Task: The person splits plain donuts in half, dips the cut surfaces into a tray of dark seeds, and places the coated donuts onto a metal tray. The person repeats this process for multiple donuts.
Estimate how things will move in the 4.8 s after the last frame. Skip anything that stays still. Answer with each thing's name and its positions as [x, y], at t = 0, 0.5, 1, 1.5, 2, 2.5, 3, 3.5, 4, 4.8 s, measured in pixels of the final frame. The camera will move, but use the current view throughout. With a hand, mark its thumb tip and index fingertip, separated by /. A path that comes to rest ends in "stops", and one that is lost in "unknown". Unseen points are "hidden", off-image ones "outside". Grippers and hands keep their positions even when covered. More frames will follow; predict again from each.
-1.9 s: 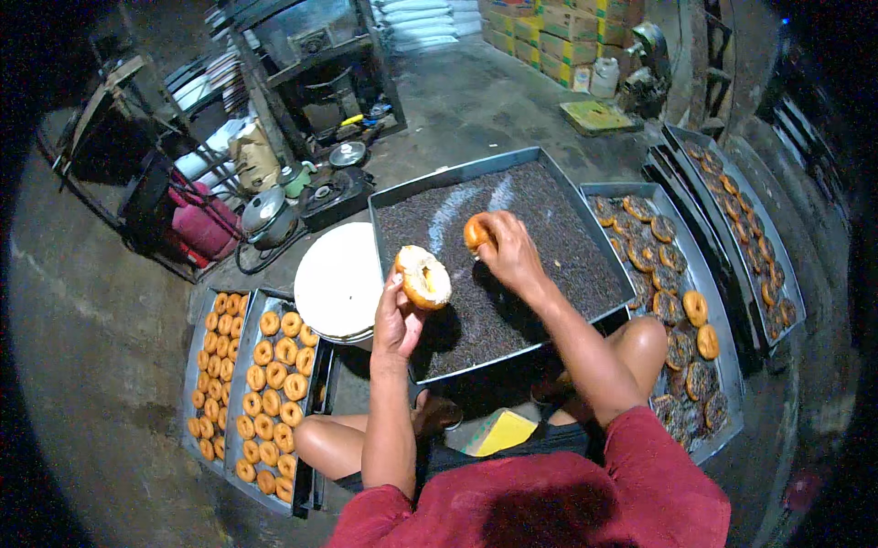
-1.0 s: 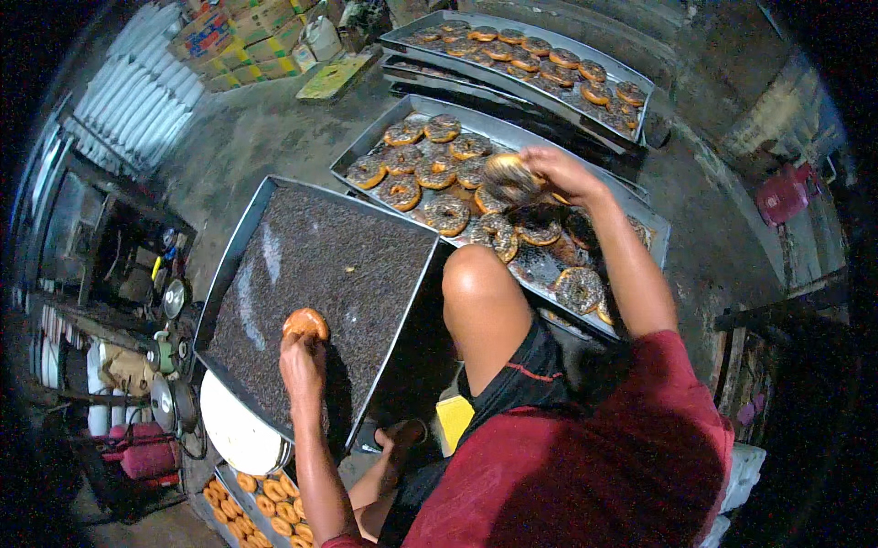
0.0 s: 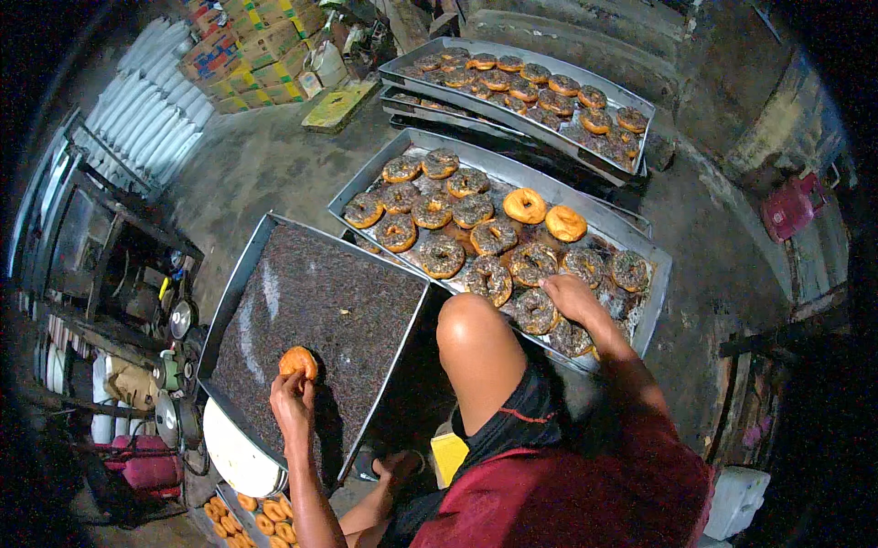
ring donut: [298, 364] [305, 369] [306, 326] [436, 250] [622, 267] stops
ring donut: [524, 205] [524, 205] [524, 205] [524, 205] [524, 205] [524, 205] [524, 205] [514, 208] [421, 197] [252, 479]
ring donut: [565, 222] [565, 222] [565, 222] [565, 222] [565, 222] [565, 222] [565, 222] [521, 188] [439, 185] [232, 467]
left hand: [311, 387]/[305, 374] [309, 386]/[303, 374] [279, 347]/[289, 337] [356, 266]/[371, 252] [331, 325]/[337, 307] [322, 348]/[329, 330] [309, 362]/[315, 344] [301, 386]/[306, 368] [317, 354]/[329, 329] [239, 499]/[233, 471]
right hand: [541, 281]/[551, 292] [551, 280]/[560, 280] [484, 200]/[486, 189] [458, 222]/[441, 217] [627, 282]/[624, 275] [601, 300]/[603, 298] [579, 253]/[582, 237] [515, 205]/[534, 174] [435, 218]/[443, 164] [240, 472]/[214, 453]

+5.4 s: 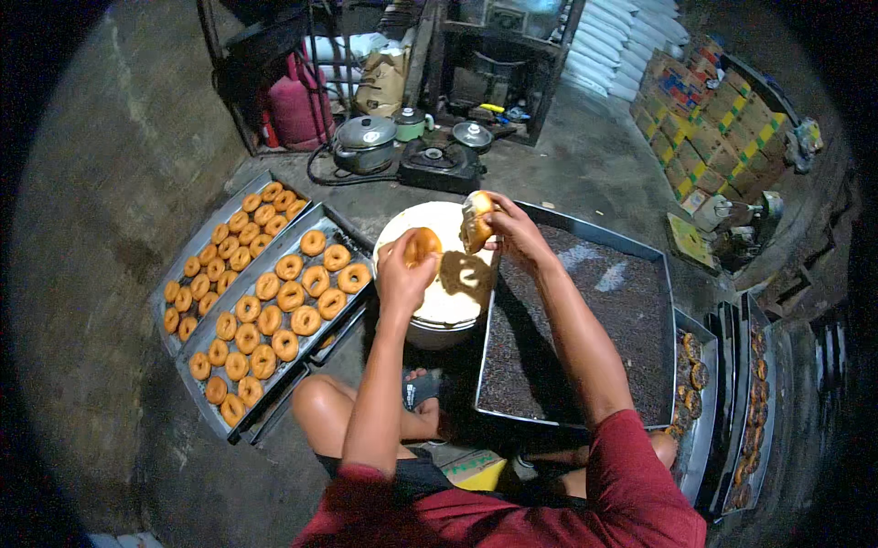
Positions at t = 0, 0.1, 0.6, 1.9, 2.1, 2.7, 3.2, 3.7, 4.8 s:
ring donut: [421, 248] [450, 241] [487, 268] [586, 336] [589, 342] [625, 379] [613, 372] [605, 373] [582, 350]
ring donut: [476, 222] [508, 216] [557, 261] [614, 305] [609, 337] [704, 396] [687, 443] stops
left hand: [425, 255]/[413, 232] [454, 251]/[450, 224] [462, 255]/[482, 246] [582, 355]/[593, 331] [588, 361]/[599, 337] [624, 386]/[639, 386] [615, 391]/[629, 384] [610, 391]/[625, 385] [595, 367]/[602, 360]
right hand: [486, 218]/[481, 199] [526, 209]/[511, 192] [558, 274]/[571, 228] [613, 314]/[611, 308] [602, 345]/[604, 342] [709, 406]/[709, 401] [692, 450]/[691, 444] [695, 444]/[700, 440] [695, 386]/[691, 372]

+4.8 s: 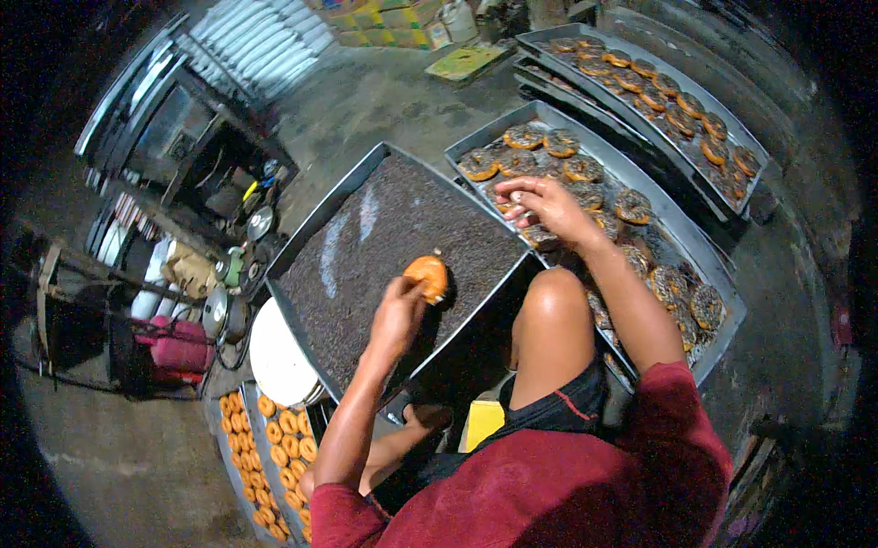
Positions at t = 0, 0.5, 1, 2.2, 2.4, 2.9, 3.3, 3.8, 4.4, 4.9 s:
ring donut: [425, 279] [489, 199] [660, 239] [660, 239] [660, 239] [660, 239] [660, 239] [660, 239] hidden hidden
metal tray of plain donuts: [288, 452] [288, 452] [288, 452] [288, 452] [288, 452] [303, 463] [253, 469] [177, 441] [447, 251] [618, 221]
left hand: [416, 299]/[419, 284] [466, 200]/[484, 199] [338, 342]/[333, 329] [312, 416]/[301, 408] [286, 523]/[283, 520] [345, 477]/[347, 477] [284, 505]/[283, 504] [229, 455]/[226, 442] [260, 330]/[271, 309] [523, 195]/[527, 192]
right hand: [510, 196]/[494, 190] [536, 185]/[520, 177] [680, 222]/[680, 217] [348, 287]/[338, 277] [329, 357]/[320, 357] [419, 225]/[396, 212] [467, 239]/[459, 226] [266, 294]/[258, 286] [652, 272]/[648, 252] [722, 372]/[741, 349]

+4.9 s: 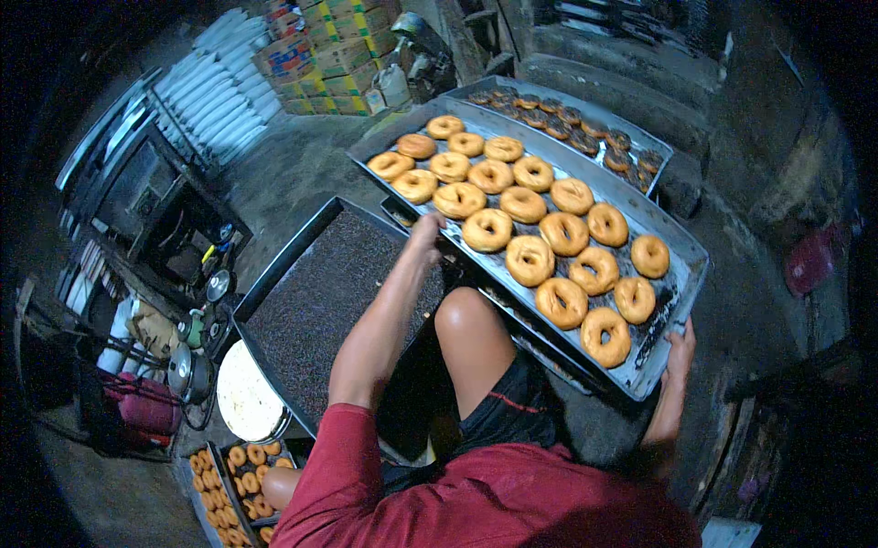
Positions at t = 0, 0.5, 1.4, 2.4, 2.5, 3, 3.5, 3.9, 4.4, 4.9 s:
metal tray of plain donuts: [535, 233] [532, 240] [543, 244] [545, 249] [527, 239] [528, 230] [540, 246] [530, 248] stops
left hand: [443, 220]/[448, 218] [452, 227]/[455, 224] [442, 255]/[435, 249] [432, 250]/[421, 245] [432, 248]/[420, 245] [435, 239]/[429, 234] [437, 255]/[430, 244] [446, 274]/[437, 251] [425, 270]/[417, 258] [427, 239]/[408, 246]
right hand: [667, 335]/[681, 311] [663, 316]/[672, 293] [664, 306]/[669, 284] [657, 302]/[652, 302] [668, 313]/[661, 312] [627, 333]/[632, 330] [648, 304]/[664, 287] [661, 329]/[670, 308] [663, 334]/[678, 314] [663, 343]/[676, 322]

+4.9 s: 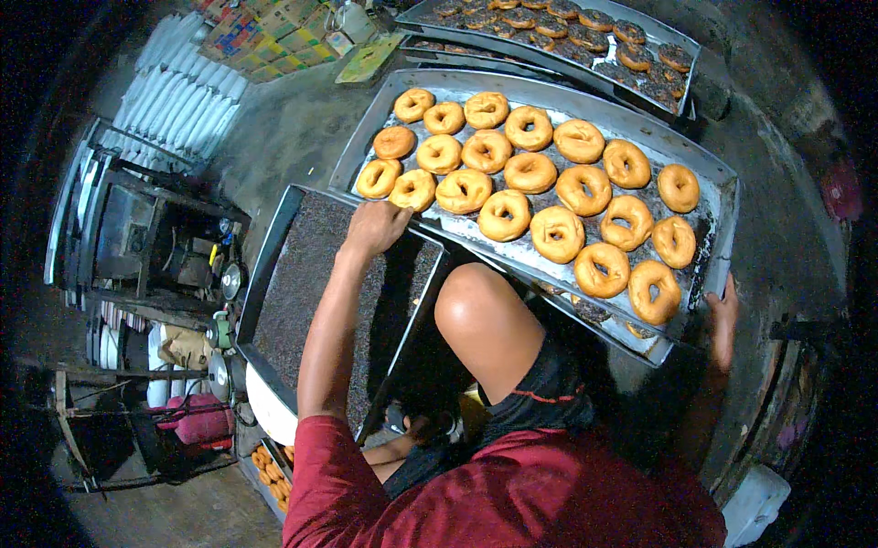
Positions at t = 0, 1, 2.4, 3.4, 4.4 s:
metal tray of plain donuts: [538, 192] [587, 207] [554, 183] [623, 220] [405, 274]
left hand: [412, 208]/[394, 218] [398, 203]/[389, 207] [383, 201]/[375, 201] [397, 210]/[384, 211] [330, 294]/[327, 275]
right hand: [708, 294]/[722, 268] [701, 279]/[704, 266] [695, 283]/[694, 275] [691, 307]/[702, 273] [454, 175]/[442, 158]

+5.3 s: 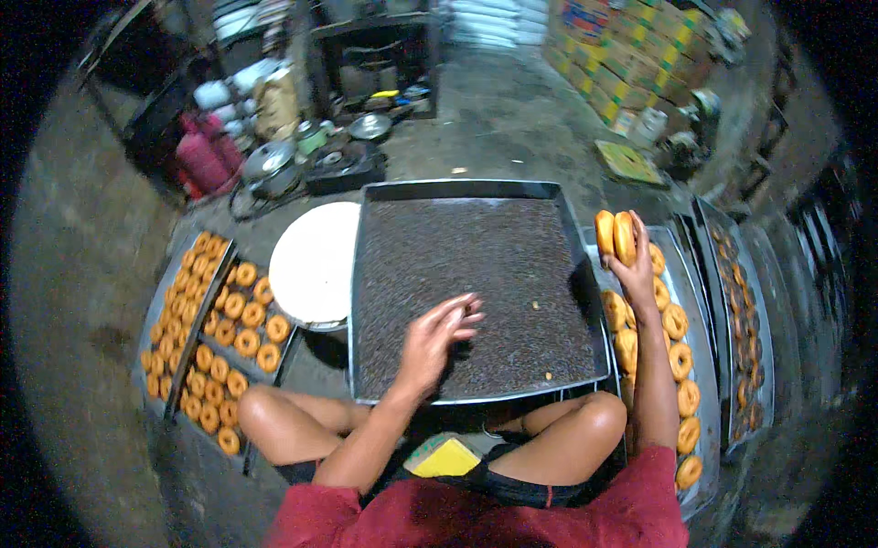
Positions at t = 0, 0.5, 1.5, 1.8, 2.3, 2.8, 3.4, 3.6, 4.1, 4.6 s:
browner ring donut: [626, 238] [332, 290] [386, 226] [349, 269] [422, 256] [435, 301] [492, 299] [493, 297] [610, 253] [593, 266]
ring donut: [605, 236] [324, 302] [318, 252] [335, 255] [394, 264] [379, 279] [420, 310] [421, 310] [422, 295] [446, 280]
left hand: [459, 312]/[471, 298] [300, 295]/[329, 270] [313, 244]/[319, 228] [322, 249]/[344, 227] [376, 255]/[396, 235] [385, 285]/[373, 269] [416, 331]/[422, 316] [412, 335]/[422, 321] [407, 311]/[411, 298] [428, 285]/[430, 281]
right hand: [603, 261]/[628, 216] [351, 313]/[327, 251] [398, 220]/[399, 188] [359, 292]/[353, 239] [422, 280]/[421, 233] [444, 314]/[439, 305] [488, 319]/[492, 313] [483, 324]/[490, 318] [618, 244]/[612, 243] [609, 238]/[610, 241]

